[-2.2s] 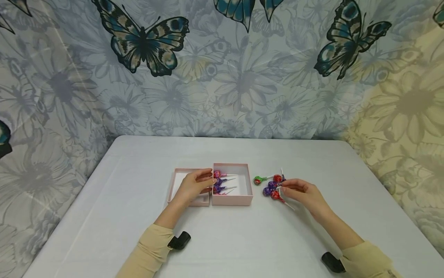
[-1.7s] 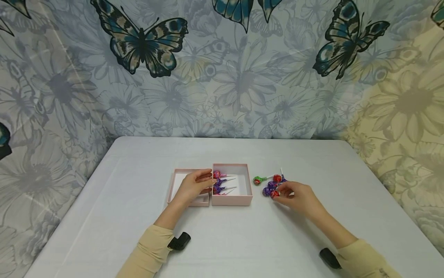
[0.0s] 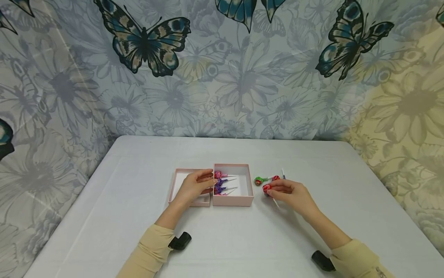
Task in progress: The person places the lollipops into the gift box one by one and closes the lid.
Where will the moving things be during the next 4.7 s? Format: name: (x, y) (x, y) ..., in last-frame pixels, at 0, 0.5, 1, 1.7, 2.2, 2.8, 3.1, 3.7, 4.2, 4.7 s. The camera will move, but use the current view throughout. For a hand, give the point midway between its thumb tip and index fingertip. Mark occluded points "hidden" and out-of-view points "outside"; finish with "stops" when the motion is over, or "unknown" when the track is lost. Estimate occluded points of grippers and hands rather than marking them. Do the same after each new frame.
red lollipop: (267, 189) (261, 173) (242, 167) (226, 174) stops
right hand: (275, 190) (269, 174) (249, 167) (231, 174) (230, 176) (230, 176) (231, 175) (239, 170) (249, 167) (269, 169)

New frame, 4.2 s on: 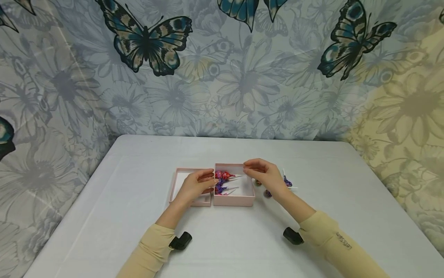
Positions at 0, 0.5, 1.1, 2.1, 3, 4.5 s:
purple lollipop: (267, 194) (267, 194) (267, 194) (270, 192) (268, 185) (233, 172)
right hand: (250, 167) (270, 170) (287, 177) (277, 195) (275, 188) (240, 173)

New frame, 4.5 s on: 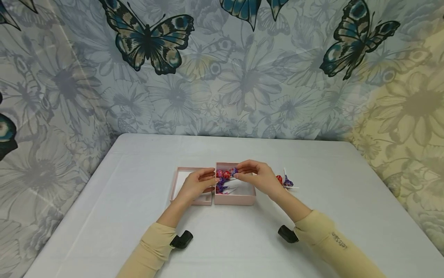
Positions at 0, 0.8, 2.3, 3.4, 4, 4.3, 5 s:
purple lollipop: (234, 171) (227, 181) stops
right hand: (241, 172) (233, 182) (234, 184) (249, 169) (274, 168) (285, 171) (290, 180)

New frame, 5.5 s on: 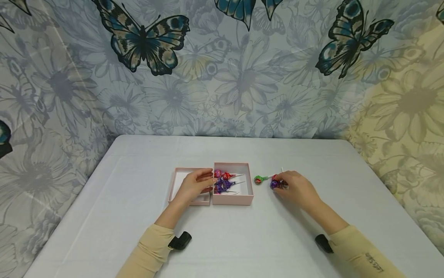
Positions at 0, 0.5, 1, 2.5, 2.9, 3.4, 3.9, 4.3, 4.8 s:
purple lollipop: (275, 185) (275, 184) (267, 176) (228, 188) stops
right hand: (281, 186) (281, 186) (273, 179) (233, 190) (232, 192) (232, 191) (238, 180) (255, 175) (286, 176)

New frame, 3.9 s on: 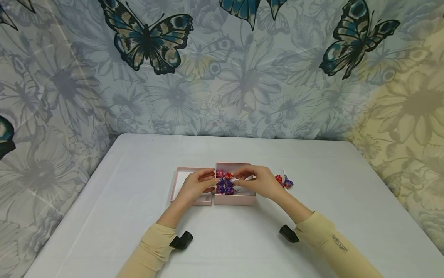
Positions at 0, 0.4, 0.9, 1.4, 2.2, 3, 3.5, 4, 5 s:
purple lollipop: (288, 183) (288, 183) (288, 183) (288, 183) (289, 183) (290, 185) (290, 187) (285, 178) (232, 172)
right hand: (240, 180) (257, 175) (288, 177) (301, 178) (295, 184) (294, 188) (294, 188) (289, 178) (236, 173)

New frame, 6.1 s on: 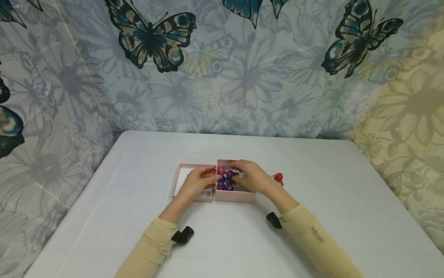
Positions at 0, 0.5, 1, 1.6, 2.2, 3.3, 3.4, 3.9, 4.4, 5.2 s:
red lollipop: (279, 178) (279, 178) (279, 178) (279, 178) (280, 177) (274, 157) (272, 157) (254, 158) (233, 172) (227, 167)
right hand: (236, 173) (264, 158) (298, 150) (293, 167) (288, 179) (279, 160) (277, 159) (258, 160) (238, 173) (232, 168)

